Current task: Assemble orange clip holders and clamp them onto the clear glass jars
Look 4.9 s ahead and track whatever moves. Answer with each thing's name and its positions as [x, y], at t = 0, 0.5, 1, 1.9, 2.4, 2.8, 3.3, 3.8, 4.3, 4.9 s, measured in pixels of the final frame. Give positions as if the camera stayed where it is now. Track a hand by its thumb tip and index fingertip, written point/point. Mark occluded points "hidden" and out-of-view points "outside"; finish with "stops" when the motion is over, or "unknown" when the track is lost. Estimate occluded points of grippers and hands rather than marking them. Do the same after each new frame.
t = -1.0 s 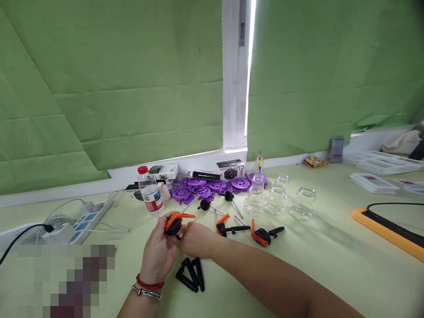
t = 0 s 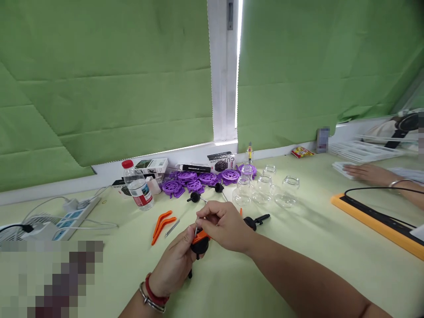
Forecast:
black clamp head with orange lever: [200, 242] [197, 243] [166, 218] [168, 219] [173, 218] [173, 214] [171, 214] [169, 219] stops
black plastic clamp handle: [187, 262] [187, 262] [187, 262] [191, 240] [190, 231] [190, 229] [192, 223] [190, 225] [191, 227] [192, 231]
long metal bolt: [197, 227] [180, 229] [167, 230] [171, 229] [179, 229] [179, 225] [180, 219] [178, 221] [183, 226] [183, 226]
left hand: [195, 227]/[206, 240] [192, 225]/[203, 237] [162, 212]/[169, 210] [163, 215]/[172, 212] [165, 215]/[172, 209] [173, 220]/[170, 206] [177, 224]/[170, 205] [178, 222]/[172, 209] [183, 230]/[183, 222] [186, 225]/[187, 228]
right hand: [200, 222]/[199, 222] [199, 233]/[193, 240] [193, 238]/[186, 238] [192, 242]/[193, 243] [194, 237]/[193, 239] [194, 234]/[190, 234] [197, 227]/[191, 227] [197, 227]/[183, 221] [197, 226]/[185, 224] [194, 231]/[192, 233]

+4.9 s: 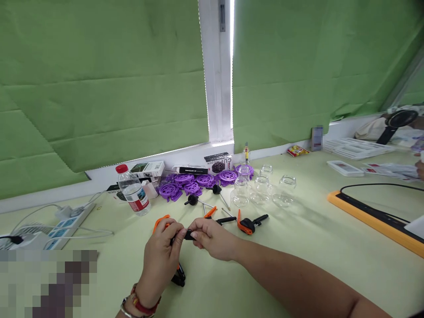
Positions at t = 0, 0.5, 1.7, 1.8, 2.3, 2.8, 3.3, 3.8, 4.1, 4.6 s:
black clamp head with orange lever: [163, 225] [171, 232] [184, 228] [182, 227] [179, 226] [189, 232] [191, 255] [202, 284] stops
black plastic clamp handle: [189, 236] [188, 234] [196, 246] [196, 247] [192, 245] [199, 253] [197, 247] [215, 276] [216, 280] [214, 275]
left hand: [183, 230]/[184, 233] [193, 235]/[170, 225] [202, 249]/[184, 218] [202, 248]/[184, 217] [200, 247]/[181, 214] [205, 260]/[189, 217] [197, 257]/[202, 229] [214, 261]/[223, 262] [216, 262]/[219, 268] [213, 251]/[219, 261]
right hand: [192, 236]/[190, 238] [190, 233]/[190, 235] [187, 239]/[191, 237] [186, 234]/[190, 235] [210, 244]/[211, 248] [206, 240]/[207, 243] [210, 240]/[212, 243] [215, 265]/[216, 263] [218, 270]/[215, 269] [220, 268]/[218, 269]

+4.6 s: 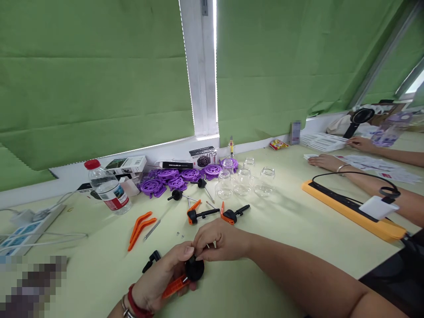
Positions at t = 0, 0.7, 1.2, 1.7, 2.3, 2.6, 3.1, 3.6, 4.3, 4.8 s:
left hand: [193, 245]/[200, 255] [196, 248]/[200, 259] [199, 254]/[204, 257] [200, 258]/[203, 257] [200, 258]/[201, 258] [200, 259]/[202, 259] [199, 257]/[201, 259] [196, 253]/[201, 255] stops
right hand: [200, 262]/[198, 263] [198, 263]/[194, 263] [200, 261]/[197, 263] [201, 265]/[198, 264] [200, 270]/[197, 267] [200, 272]/[199, 267] [199, 277]/[197, 268] [202, 281]/[203, 261] [203, 287]/[205, 261] [201, 286]/[204, 261]

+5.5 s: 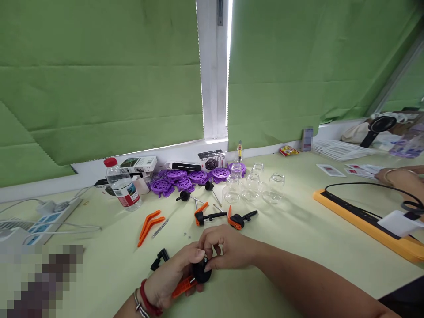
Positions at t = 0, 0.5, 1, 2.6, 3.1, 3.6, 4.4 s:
black clamp head with orange lever: [185, 283] [183, 230] [190, 199] [202, 202] stops
black plastic clamp handle: [202, 270] [197, 258] [206, 201] [216, 207] stops
black clamp head with metal rod: [209, 186] [209, 186] [209, 186] [206, 191] [159, 211] [112, 225] [167, 229]
orange bent lever: [150, 223] [150, 223] [150, 223] [150, 223] [149, 226] [148, 229] [222, 215]
left hand: [204, 253]/[211, 258] [212, 283]/[185, 219] [130, 219]/[136, 227] [143, 220]/[135, 216] [142, 212]/[147, 205] [111, 219]/[110, 219] [167, 228]/[173, 215]
right hand: [207, 279]/[214, 263] [198, 264]/[194, 273] [210, 201]/[212, 206] [208, 196]/[204, 190] [169, 208]/[159, 202] [159, 224]/[161, 224] [206, 196]/[212, 199]

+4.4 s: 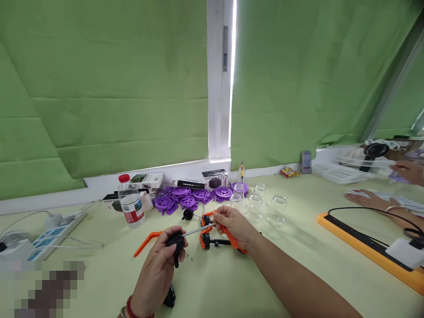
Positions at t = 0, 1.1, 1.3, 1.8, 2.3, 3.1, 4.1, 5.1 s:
black clamp head with metal rod: [176, 243] [195, 254] [196, 253] [193, 254] [190, 255] [137, 235] [164, 240] [172, 243]
orange bent lever: [227, 232] [208, 238] [200, 241] [198, 243] [195, 248] [142, 223] [172, 230] [175, 231]
long metal bolt: [163, 248] [163, 248] [163, 248] [163, 248] [163, 248] [163, 248] [186, 225] [168, 242]
left hand: [176, 242]/[181, 230] [204, 262]/[203, 240] [204, 261]/[207, 241] [199, 259]/[204, 245] [195, 261]/[201, 245] [129, 227]/[141, 227] [159, 229]/[171, 230] [168, 231]/[179, 230]
right hand: [212, 212]/[217, 216] [204, 243]/[203, 239] [204, 244]/[200, 244] [206, 246]/[193, 248] [205, 250]/[192, 253] [175, 248]/[169, 253] [196, 228]/[193, 228] [192, 257]/[179, 251]

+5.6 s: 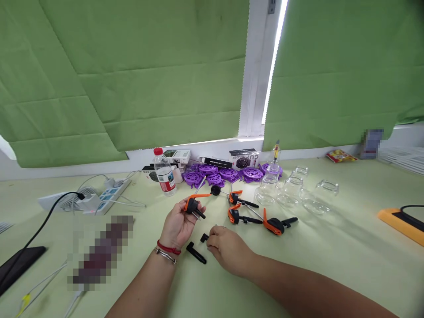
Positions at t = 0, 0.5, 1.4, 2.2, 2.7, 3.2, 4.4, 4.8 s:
black clamp head with metal rod: [192, 206] [197, 206] [205, 201] [203, 201] [203, 202] [204, 201] [212, 206] [214, 209]
orange bent lever: [193, 196] [200, 196] [204, 195] [203, 197] [203, 197] [203, 196] [211, 200] hidden
black plastic clamp handle: [206, 238] [222, 225] [218, 220] [220, 218] [224, 220] [221, 219] [228, 231] [229, 231]
long metal bolt: [195, 215] [202, 216] [209, 213] [210, 213] [211, 215] [211, 214] hidden hidden
left hand: [188, 202]/[192, 198] [194, 203]/[199, 199] [203, 204]/[201, 200] [209, 206]/[200, 196] [210, 207]/[200, 199] [212, 207]/[201, 198] [234, 245]/[213, 198] [229, 237]/[214, 199]
right hand: [212, 245]/[209, 252] [224, 228]/[216, 226] [217, 227]/[215, 223] [218, 227]/[215, 223] [224, 225]/[218, 222] [219, 226]/[216, 222] [222, 224]/[225, 230] [220, 223]/[224, 230]

